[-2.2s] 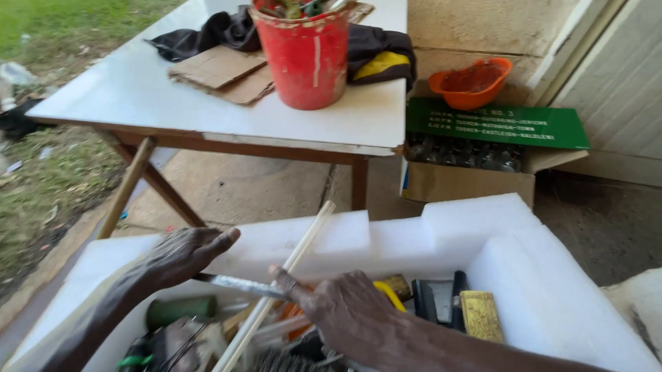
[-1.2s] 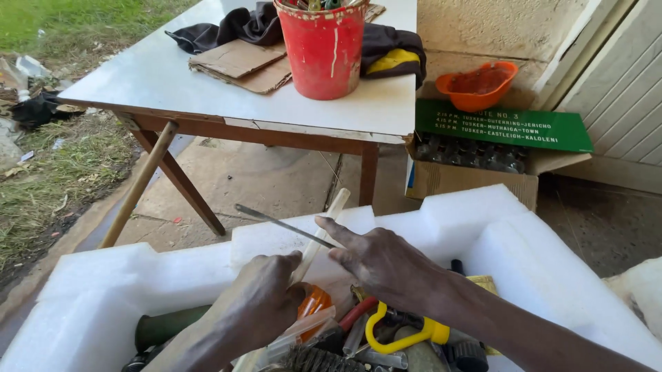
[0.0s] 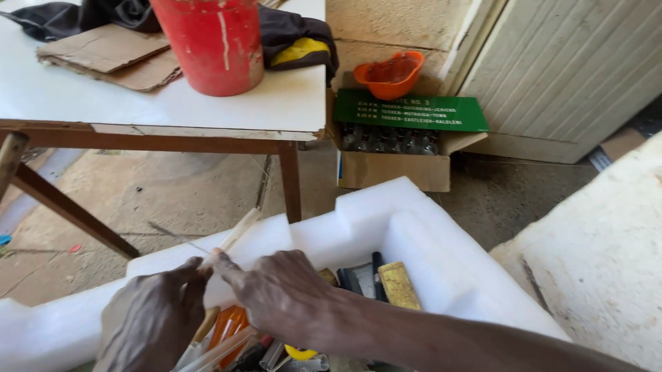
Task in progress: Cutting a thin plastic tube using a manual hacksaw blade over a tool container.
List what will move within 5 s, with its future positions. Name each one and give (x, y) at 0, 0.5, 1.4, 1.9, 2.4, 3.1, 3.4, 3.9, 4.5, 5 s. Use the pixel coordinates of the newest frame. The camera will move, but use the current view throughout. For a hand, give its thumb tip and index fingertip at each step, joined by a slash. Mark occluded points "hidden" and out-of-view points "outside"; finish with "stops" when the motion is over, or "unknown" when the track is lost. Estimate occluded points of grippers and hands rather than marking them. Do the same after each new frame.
metal hacksaw blade: (212, 254) (193, 266) (175, 262) (195, 269) (182, 280) (187, 268) (191, 263) (168, 262) (183, 255) (189, 240)
long thin translucent plastic tube: (212, 260) (191, 265) (186, 262) (184, 265) (175, 279) (184, 266) (181, 271) (172, 269) (183, 262) (191, 248)
left hand: (203, 274)/(206, 264) (186, 269)/(182, 264) (183, 278)/(185, 275) (180, 278)/(182, 263) (172, 286)/(167, 277) (180, 276)/(173, 269) (177, 278)/(172, 282) (174, 280)/(165, 278) (185, 275)/(174, 270) (188, 260)/(181, 257)
right hand: (269, 286)/(217, 247) (252, 291)/(193, 253) (213, 276)/(194, 264) (243, 288)/(211, 269) (241, 295)/(184, 266) (228, 294)/(193, 262) (233, 288)/(193, 253) (220, 286)/(178, 255) (229, 276)/(188, 246) (231, 267)/(193, 241)

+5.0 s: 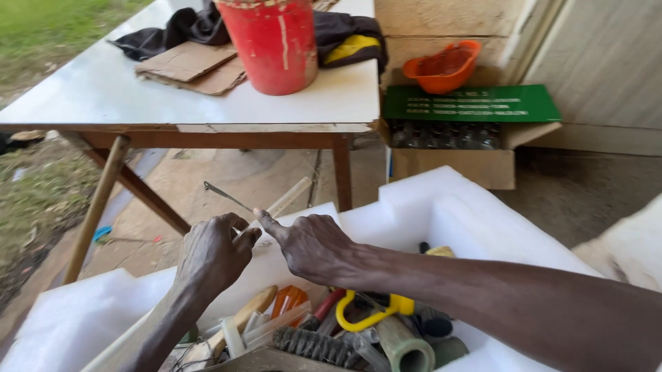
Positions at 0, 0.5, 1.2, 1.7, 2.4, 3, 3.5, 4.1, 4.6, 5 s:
metal hacksaw blade: (254, 213) (215, 225) (216, 238) (216, 245) (222, 246) (217, 252) (215, 255) (211, 248) (206, 251) (201, 250)
long thin translucent plastic tube: (254, 224) (218, 243) (219, 251) (217, 243) (218, 250) (212, 250) (215, 247) (210, 252) (202, 251) (201, 242)
left hand: (252, 233)/(246, 231) (216, 254)/(215, 247) (220, 259)/(210, 269) (220, 258)/(213, 263) (216, 256)/(214, 264) (207, 259)/(207, 255) (209, 260)/(214, 253) (211, 260)/(206, 259) (201, 261)/(201, 262) (197, 255)/(193, 258)
right hand: (290, 239)/(258, 215) (240, 241)/(226, 236) (261, 260)/(226, 245) (249, 254)/(234, 263) (257, 266)/(255, 270) (252, 278)/(247, 271) (249, 260)/(262, 272) (247, 256)/(240, 270) (237, 257)/(224, 261) (238, 255)/(235, 268)

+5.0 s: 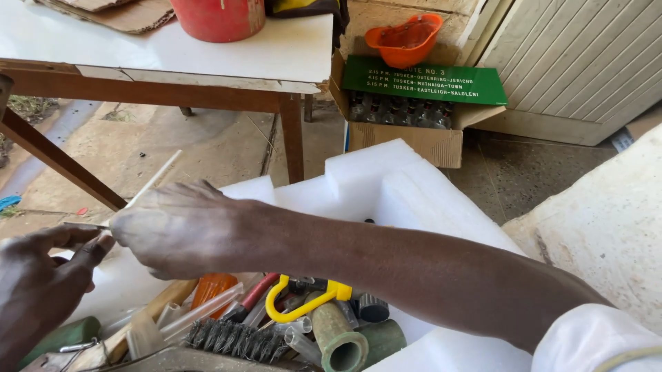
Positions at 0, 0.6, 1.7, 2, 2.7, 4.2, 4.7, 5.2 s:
metal hacksaw blade: (103, 228) (113, 231) (106, 233) (89, 228) (61, 254) (97, 245) (81, 249) (83, 248)
long thin translucent plastic tube: (116, 218) (115, 230) (123, 232) (113, 223) (105, 238) (110, 237) (106, 235) (105, 240)
left hand: (109, 234)/(106, 237) (113, 241)/(113, 246) (115, 246)/(118, 246) (110, 245)/(110, 238) (91, 257)/(100, 256) (103, 254)/(106, 258) (110, 255)/(114, 254) (109, 256)/(112, 256)
right hand: (156, 234)/(154, 250) (171, 241)/(167, 257) (157, 251)/(160, 263) (137, 247)/(141, 258) (128, 273)/(129, 281) (149, 251)/(146, 263) (137, 249)/(125, 263) (140, 261)/(136, 273)

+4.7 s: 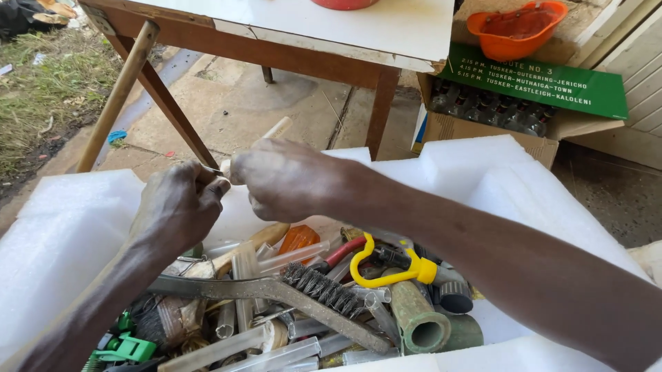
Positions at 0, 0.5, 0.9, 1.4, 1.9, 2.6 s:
metal hacksaw blade: (221, 174) (218, 174) (218, 178) (283, 217) (258, 183) (294, 210)
long thin translucent plastic tube: (227, 169) (225, 173) (226, 174) (224, 181) (239, 183) (231, 191)
left hand: (228, 187)/(228, 187) (227, 187)/(226, 189) (226, 190)/(225, 189) (215, 191)/(216, 190) (236, 195)/(228, 200) (240, 197)/(223, 194)
right hand: (264, 184)/(247, 195) (258, 196)/(250, 207) (254, 193)/(247, 203) (285, 221)/(254, 193) (293, 200)/(250, 170) (290, 222)/(270, 181)

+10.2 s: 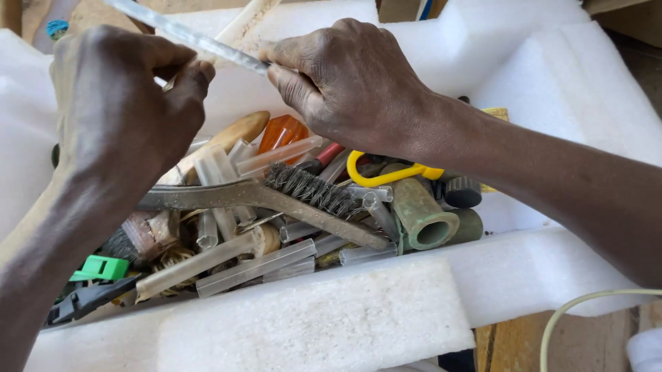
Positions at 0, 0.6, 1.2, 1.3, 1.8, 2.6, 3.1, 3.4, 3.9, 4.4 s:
metal hacksaw blade: (261, 67) (212, 46) (213, 56) (224, 59) (223, 59) (199, 52) (180, 45) (188, 44) (202, 43) (195, 35)
long thin translucent plastic tube: (212, 54) (200, 51) (201, 54) (202, 52) (209, 61) (209, 57) (237, 21) (191, 69) (208, 59) (207, 53)
left hand: (207, 62)/(195, 73) (203, 57)/(193, 80) (209, 62)/(199, 90) (207, 65)/(195, 100) (207, 72)/(199, 87) (201, 83)/(203, 78) (189, 78)/(190, 77) (200, 66)/(197, 82) (208, 74)/(205, 81) (213, 72)/(206, 79)
right hand: (271, 72)/(267, 70) (274, 76)/(218, 36) (265, 81)/(210, 41) (300, 84)/(254, 51) (298, 86)/(267, 76) (268, 76)/(261, 106) (227, 78)/(229, 101) (242, 66)/(235, 91) (257, 59)/(222, 55) (258, 63)/(236, 83)

